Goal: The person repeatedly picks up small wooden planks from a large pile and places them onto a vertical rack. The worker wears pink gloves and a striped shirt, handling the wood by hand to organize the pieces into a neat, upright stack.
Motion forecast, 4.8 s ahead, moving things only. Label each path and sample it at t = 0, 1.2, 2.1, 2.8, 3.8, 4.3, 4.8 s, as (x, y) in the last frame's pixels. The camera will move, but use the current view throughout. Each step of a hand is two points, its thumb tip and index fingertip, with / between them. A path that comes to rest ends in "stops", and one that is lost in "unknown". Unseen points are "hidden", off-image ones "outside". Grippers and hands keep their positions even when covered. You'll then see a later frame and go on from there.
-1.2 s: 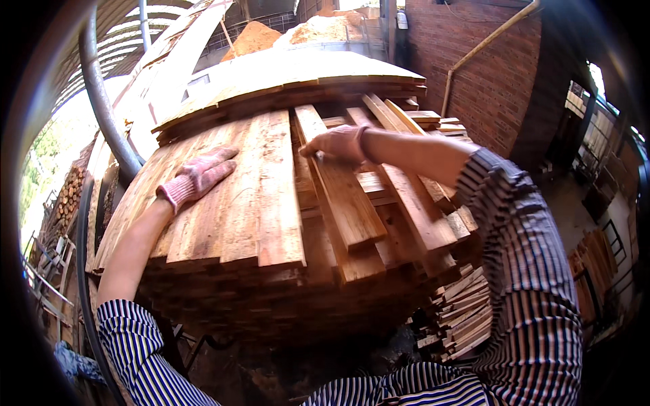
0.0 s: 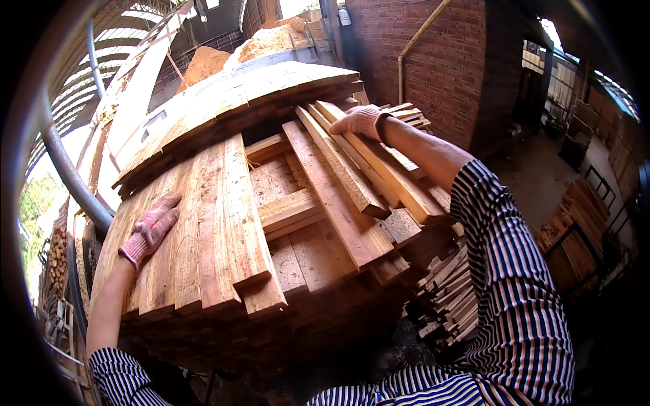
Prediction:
reddish wooden plank: (336, 193) (293, 204) (283, 208) hidden hidden hidden hidden
light wooden plank: (381, 164) (381, 130) (315, 195) (256, 165) stops
left hand: (177, 214)/(179, 198) (180, 211)/(181, 195) (178, 214)/(180, 198) (246, 273)/(217, 238) (435, 313)/(433, 317) (400, 257)/(400, 270) (419, 259)/(417, 268)
right hand: (334, 132)/(348, 128) (263, 169)/(264, 168) (296, 151)/(294, 150) (255, 246)/(266, 198) (465, 323)/(461, 330) (430, 307)/(429, 308) (430, 270)/(427, 277)

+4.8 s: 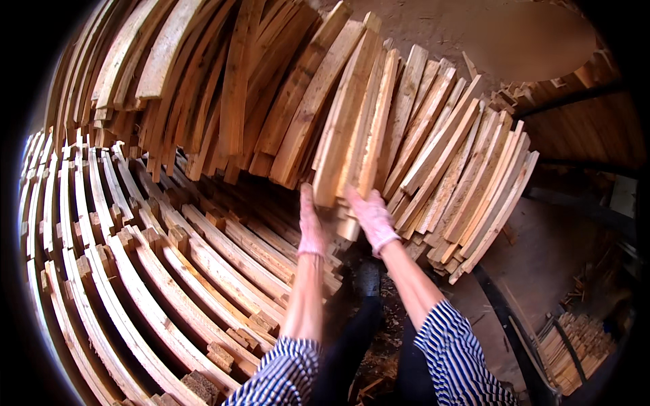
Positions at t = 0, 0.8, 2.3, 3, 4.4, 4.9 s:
bundle of wooden planks: (352, 122) (439, 219) hidden hidden hidden hidden
left hand: (307, 182)/(328, 182) (387, 236)/(387, 231) unknown
right hand: (355, 186)/(363, 188) (414, 260)/(427, 240) unknown

